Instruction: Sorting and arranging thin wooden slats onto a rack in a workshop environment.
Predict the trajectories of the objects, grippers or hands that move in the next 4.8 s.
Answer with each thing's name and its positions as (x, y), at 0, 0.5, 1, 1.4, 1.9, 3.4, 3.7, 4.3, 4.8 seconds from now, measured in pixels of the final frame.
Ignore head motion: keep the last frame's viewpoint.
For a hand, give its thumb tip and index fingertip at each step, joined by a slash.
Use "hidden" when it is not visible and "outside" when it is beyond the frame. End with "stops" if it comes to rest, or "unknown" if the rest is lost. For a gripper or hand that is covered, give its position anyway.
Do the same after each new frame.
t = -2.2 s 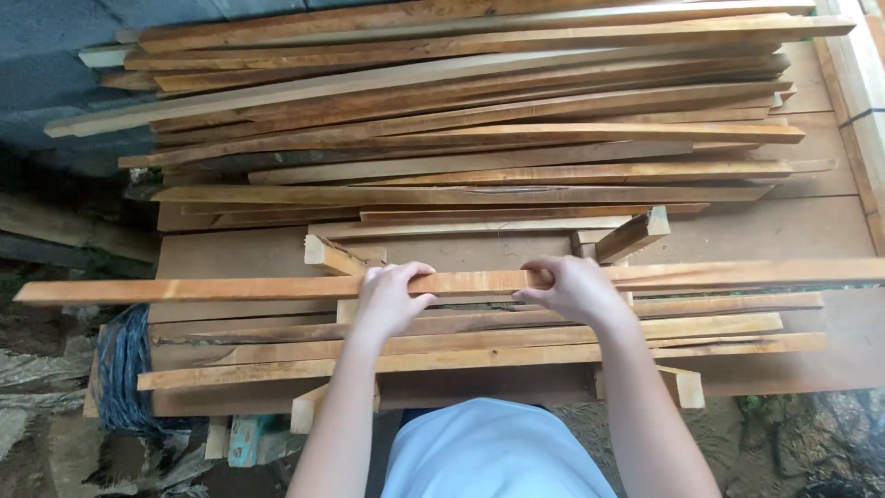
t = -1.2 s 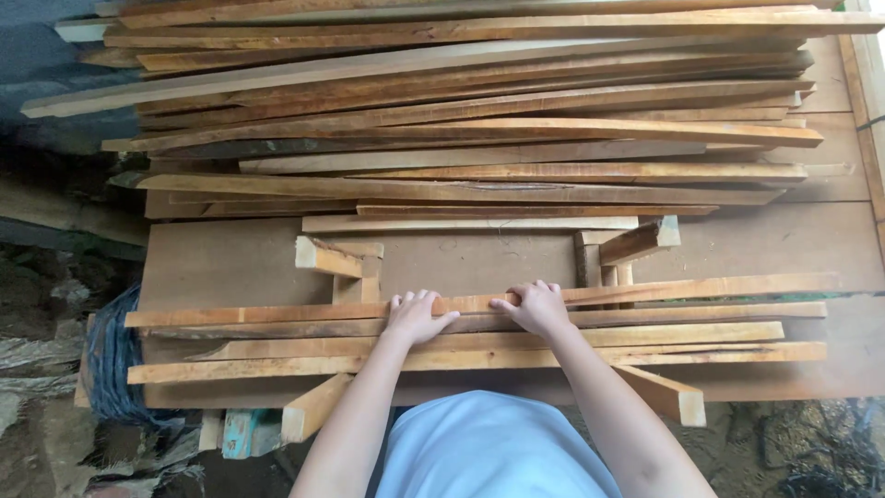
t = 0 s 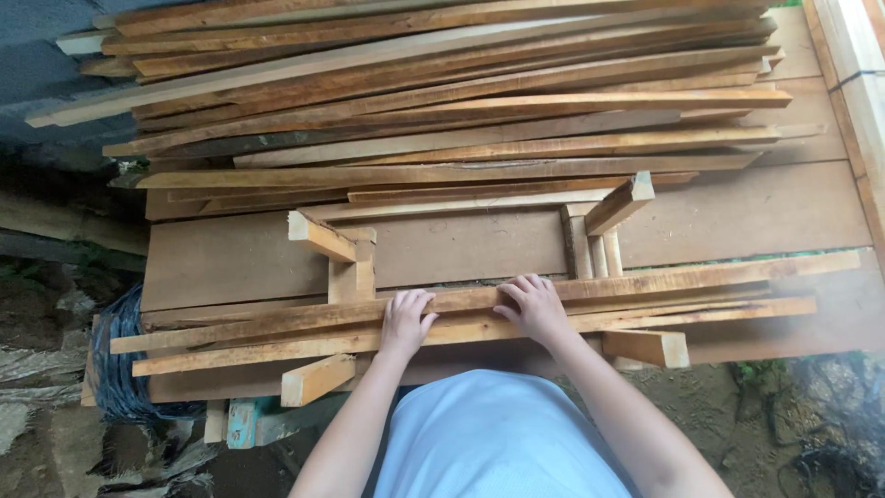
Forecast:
long orange-brown slat: (484, 297) (491, 329) (491, 331) (490, 336) (489, 335) (487, 333) (493, 335) (502, 341) (500, 342)
slat with dark bark streaks: (481, 298) (481, 298) (481, 298) (481, 298) (481, 298) (481, 298) (483, 300) (481, 268) (481, 265)
left hand: (435, 319)/(432, 298) (438, 351)/(438, 329) (437, 350)/(437, 329) (445, 353)/(440, 331) (449, 353)/(445, 328) (445, 352)/(446, 331) (459, 355)/(453, 329) (479, 347)/(463, 341) (492, 225)/(479, 228)
right hand: (498, 312)/(501, 289) (506, 347)/(508, 323) (508, 345)/(508, 323) (507, 349)/(508, 326) (502, 350)/(504, 324) (491, 349)/(493, 327) (482, 308)/(493, 288) (473, 274)/(487, 265) (485, 190)/(490, 184)

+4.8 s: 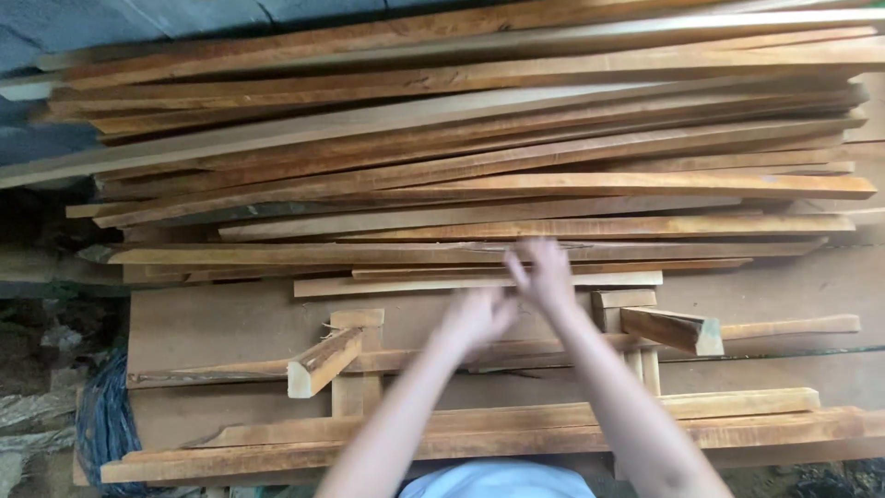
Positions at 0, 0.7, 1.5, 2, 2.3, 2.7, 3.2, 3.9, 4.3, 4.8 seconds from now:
curved orange slat: (477, 163) (492, 201) (505, 435) (500, 394) (496, 383) (501, 397) (508, 409) (513, 412) (510, 410) (509, 403)
left hand: (515, 310)/(499, 303) (437, 222)/(438, 195) (460, 440)/(457, 405) (455, 399)/(453, 376) (458, 390)/(451, 365) (452, 395)/(450, 372) (478, 454)/(454, 390) (477, 449)/(456, 384) (462, 436)/(457, 381) (469, 437)/(463, 381)
right hand: (506, 259)/(512, 251) (522, 222)/(530, 190) (557, 437)/(560, 405) (522, 399)/(526, 372) (520, 391)/(526, 366) (524, 383)/(523, 373) (493, 408)/(512, 388) (488, 421)/(515, 396) (487, 425)/(513, 395) (493, 411)/(513, 384)

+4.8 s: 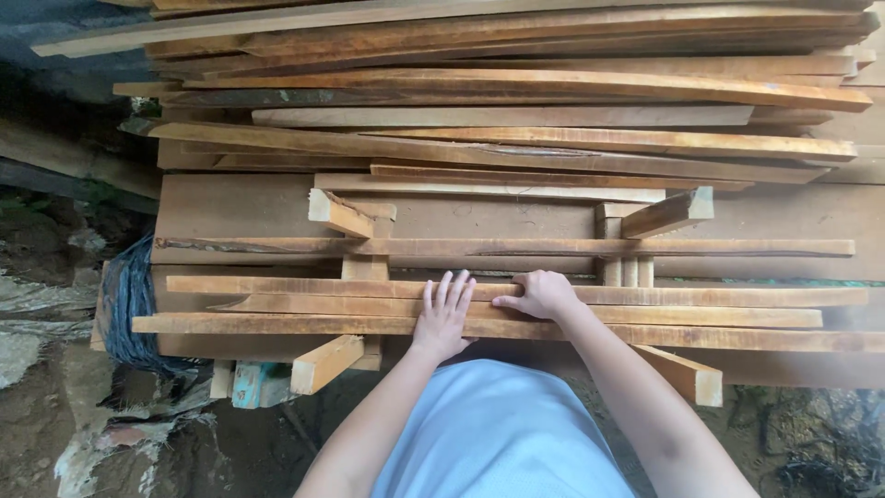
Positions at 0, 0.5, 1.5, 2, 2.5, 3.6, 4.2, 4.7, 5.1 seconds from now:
right hand: (495, 304)/(515, 290) (504, 293)/(519, 276) (496, 300)/(512, 281) (489, 300)/(513, 292) (479, 303)/(510, 298) (477, 288)/(508, 295) (478, 290)/(509, 296) (506, 273)/(511, 285) (488, 289)/(509, 296)

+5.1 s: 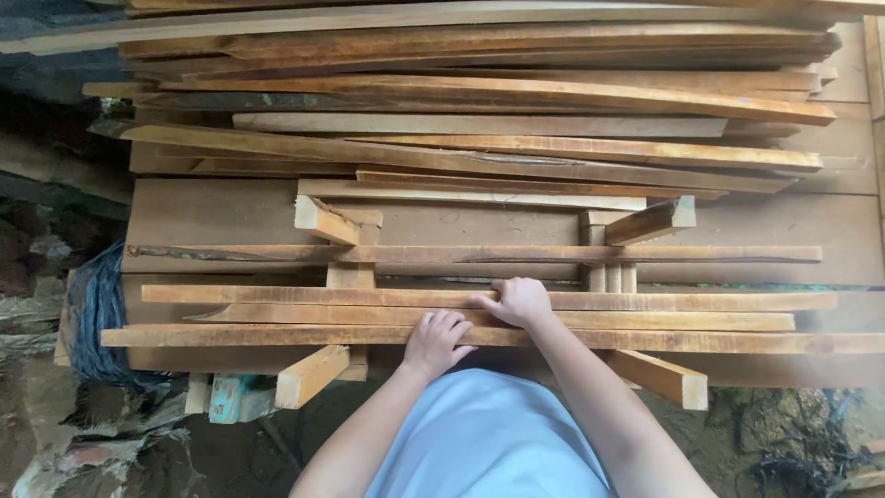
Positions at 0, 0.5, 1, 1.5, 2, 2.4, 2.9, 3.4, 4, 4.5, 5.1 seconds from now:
pale cream slat: (415, 15) (415, 15) (415, 15) (459, 8) (474, 57) (514, 89) (511, 268) (499, 302) (503, 314) stops
left hand: (470, 351)/(469, 326) (494, 330)/(469, 326) (458, 184)/(446, 158) (444, 47)/(421, 16) (439, 78)/(428, 59) (483, 120)/(470, 90) (476, 277)/(468, 247) (464, 313)/(461, 292) (468, 326)/(463, 305) (470, 333)/(463, 308) (471, 339)/(464, 309)
right hand: (477, 294)/(498, 300) (489, 284)/(505, 285) (521, 180)/(535, 156) (535, 51)/(555, 16) (537, 73)/(562, 30) (542, 132)/(568, 84) (554, 281)/(566, 255) (526, 317)/(533, 292) (524, 326)/(531, 303) stops

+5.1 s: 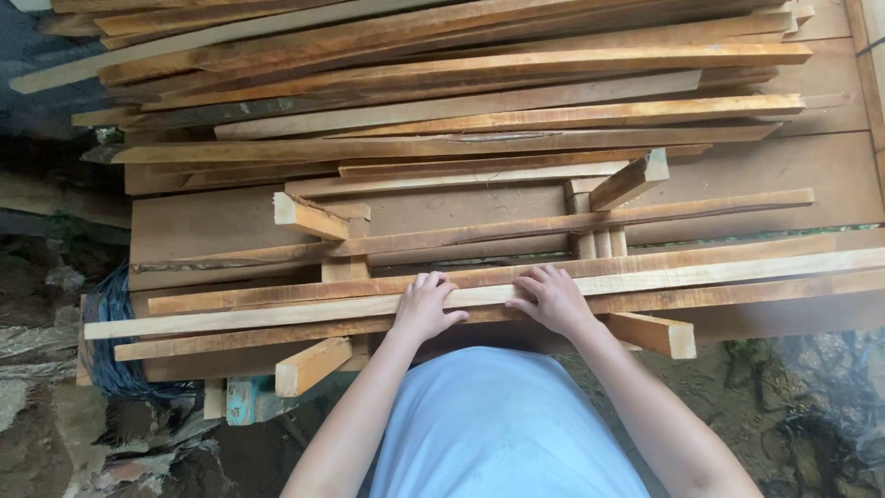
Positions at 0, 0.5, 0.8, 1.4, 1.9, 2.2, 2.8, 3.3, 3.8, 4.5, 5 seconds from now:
brown wooden slat: (459, 19) (459, 19) (459, 19) (459, 19) (459, 19) (459, 19) (459, 19) (459, 19) (459, 19) (463, 36) (463, 50)
left hand: (464, 319)/(454, 291) (465, 327)/(454, 292) (465, 325)/(454, 291) (467, 328)/(449, 295) (468, 330)/(450, 287) (470, 333)/(458, 285) (469, 331)/(464, 293) (483, 322)/(469, 291) (469, 213)/(465, 213) (428, 74)/(409, 42) (427, 39)/(406, 2)
right hand: (509, 305)/(516, 284) (508, 308)/(516, 286) (507, 306)/(514, 286) (509, 306)/(516, 290) (506, 295)/(511, 286) (484, 276)/(499, 267) (468, 285)/(500, 283) (481, 277)/(502, 277) (496, 167)/(508, 151) (487, 52)/(514, 18) (493, 21)/outside

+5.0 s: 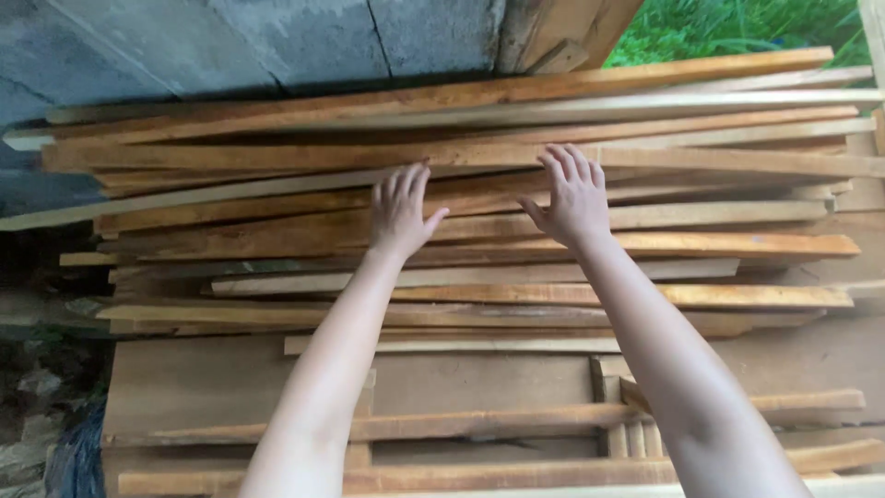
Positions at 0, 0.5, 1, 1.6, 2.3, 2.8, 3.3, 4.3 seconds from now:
pale yellowish slat: (415, 174) (454, 179) (449, 178) (469, 233) (476, 417) (476, 470) (480, 458) (488, 456)
long tan slat: (477, 156) (494, 234) stops
left hand: (448, 216)/(427, 175) (427, 187)/(409, 167) (425, 201)/(413, 187) (429, 235)/(417, 228) (448, 460)/(400, 429) outside/(422, 479) (451, 476)/(438, 453) outside/(437, 446)
right hand: (521, 208)/(538, 161) (519, 178)/(535, 147) (505, 199)/(536, 172) (525, 247)/(552, 224) (524, 438)/(571, 423) (521, 497)/(552, 463) (508, 489)/(532, 458) (513, 474)/(523, 451)

